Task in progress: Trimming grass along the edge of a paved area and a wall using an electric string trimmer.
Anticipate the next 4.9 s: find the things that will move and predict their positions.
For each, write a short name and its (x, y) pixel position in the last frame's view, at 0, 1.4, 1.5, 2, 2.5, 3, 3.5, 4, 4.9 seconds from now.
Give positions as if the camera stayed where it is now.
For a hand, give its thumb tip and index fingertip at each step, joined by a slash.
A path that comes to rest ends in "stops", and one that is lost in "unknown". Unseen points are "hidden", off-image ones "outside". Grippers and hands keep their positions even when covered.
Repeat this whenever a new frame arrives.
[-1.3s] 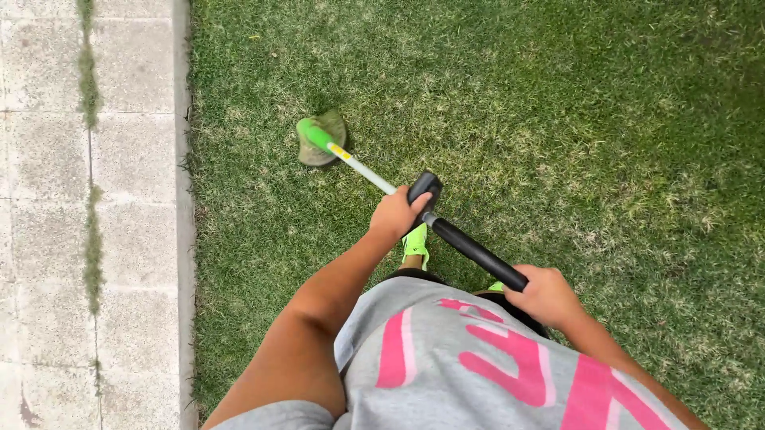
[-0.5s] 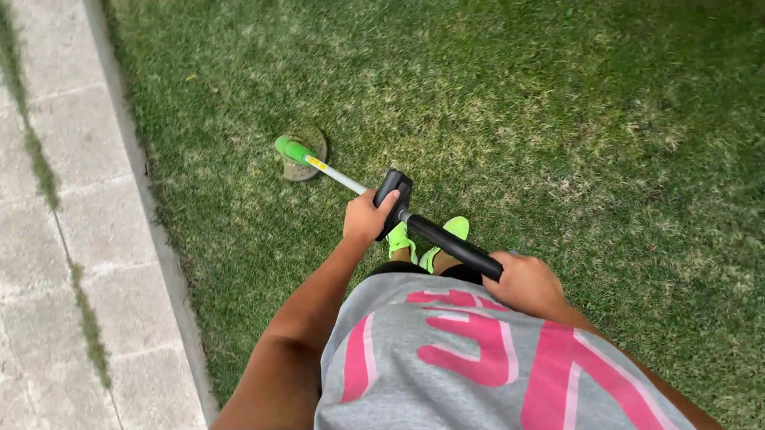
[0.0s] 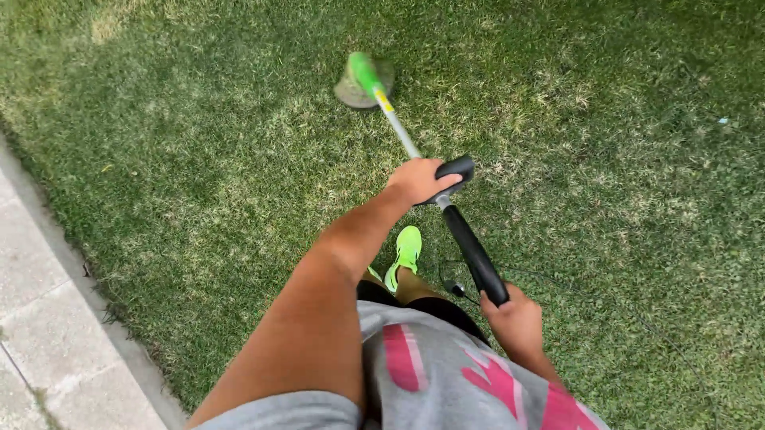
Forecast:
green and black electric string trimmer: (416, 155) (163, 205) (145, 223) (103, 310) (156, 253) (229, 147) (288, 113) (128, 158) (10, 303)
left hand: (459, 179)/(440, 183) (187, 189)/(201, 200) (161, 203)/(176, 215) (111, 280)/(134, 287) (167, 225)/(188, 240) (264, 137)/(271, 150) (310, 117)/(312, 126) (138, 142)/(156, 154) (28, 273)/(57, 289)
right hand: (485, 295)/(494, 294) (279, 266)/(294, 256) (268, 264)/(280, 254) (214, 265)/(220, 246) (284, 220)/(287, 205) (355, 219)/(368, 215) (387, 248)/(405, 237) (238, 230)/(260, 223) (84, 236)/(94, 222)

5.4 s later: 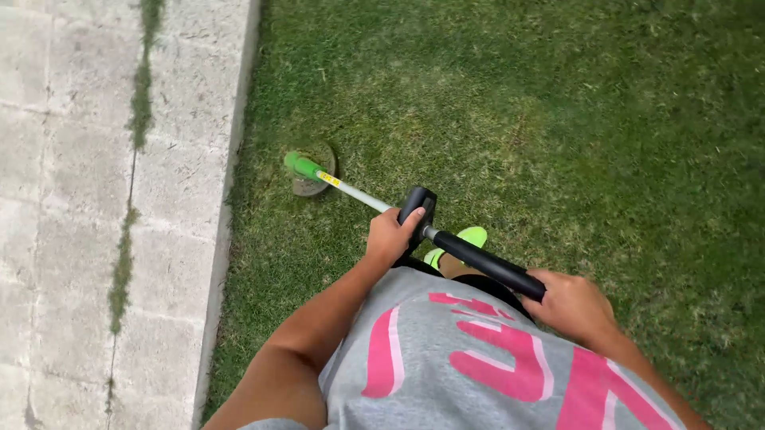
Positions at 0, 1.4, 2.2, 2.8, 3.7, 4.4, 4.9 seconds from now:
green and black electric string trimmer: (385, 209) (707, 319) (596, 150) (511, 100) (468, 68) (656, 145) (575, 58)
left hand: (418, 210)/(408, 224) (733, 390)/(699, 361) (657, 182)/(618, 182) (570, 109)/(541, 121) (497, 92)/(474, 96) (717, 183)/(677, 176) (644, 73)/(604, 84)
right hand: (525, 302)/(525, 279) outside (566, 320)/(572, 327) (561, 274)/(564, 276) (515, 221)/(519, 217) (574, 318)/(577, 327) (600, 210)/(606, 229)

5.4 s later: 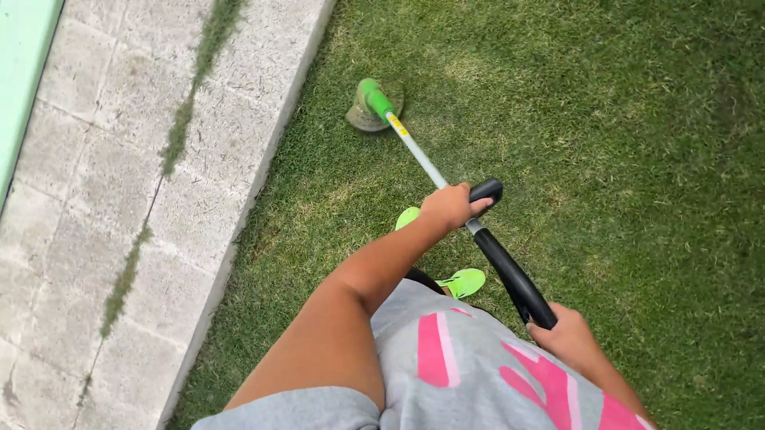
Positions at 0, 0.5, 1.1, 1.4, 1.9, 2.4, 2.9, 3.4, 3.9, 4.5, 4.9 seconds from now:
green and black electric string trimmer: (442, 185) (354, 219) (352, 171) (382, 101) (405, 106) (320, 241) (278, 297) (332, 240) (482, 167) (484, 202) (399, 269)
left hand: (491, 199)/(467, 203) (389, 217)/(377, 231) (388, 168)/(380, 187) (423, 100)/(408, 119) (449, 98)/(436, 113) (349, 224)/(346, 233) (305, 274)/(306, 285) (365, 229)/(361, 244) (536, 178)/(511, 186) (543, 206)/(519, 212) (436, 254)/(425, 263)
right hand: (531, 327)/(531, 323) (495, 297)/(488, 286) (488, 258)/(485, 244) (489, 213)/(494, 207) (534, 220)/(537, 217) (471, 263)/(466, 250) (406, 287)/(401, 269) (479, 291)/(476, 271) (577, 307)/(580, 300) (635, 320)/(631, 307) (564, 304)/(552, 287)

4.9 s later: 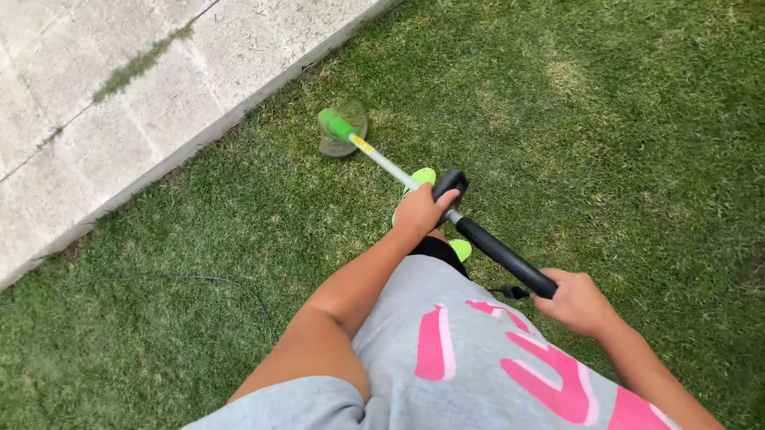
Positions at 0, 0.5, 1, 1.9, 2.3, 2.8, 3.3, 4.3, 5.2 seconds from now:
green and black electric string trimmer: (414, 185) (422, 197) (594, 117) (679, 316) (580, 419) (549, 369) (572, 229) (446, 276) outside
left hand: (458, 190)/(438, 197) (451, 198)/(430, 204) (603, 146)/(571, 137) (657, 360)/(637, 326) outside/(536, 425) (527, 422)/(522, 393) (572, 277)/(553, 255) (431, 292)/(414, 272) outside
right hand: (536, 300)/(533, 283) (542, 306)/(539, 283) (598, 275)/(603, 264) (505, 335)/(497, 340) (441, 388)/(429, 382) (397, 405)/(398, 407) (444, 337)/(448, 334) (341, 386)/(348, 383) outside

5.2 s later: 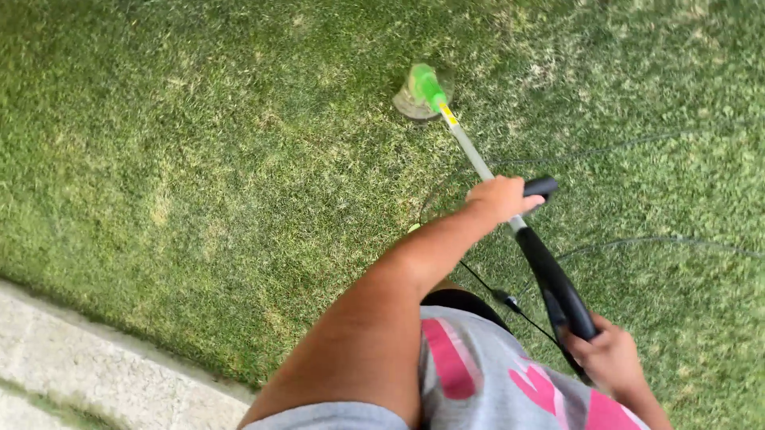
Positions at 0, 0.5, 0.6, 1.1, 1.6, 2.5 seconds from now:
green and black electric string trimmer: (488, 178) (379, 268) (346, 298) outside (350, 413) (578, 278)
left hand: (537, 203)/(517, 202) (420, 271)/(411, 274) (381, 296)/(376, 301) (294, 407)/(300, 410) (376, 397)/(376, 402) (654, 302)/(618, 292)
right hand: (565, 335)/(568, 330) (531, 358)/(537, 352) (498, 363)/(502, 353) (401, 420)/(397, 396) outside/(496, 404) (724, 424)/(725, 420)

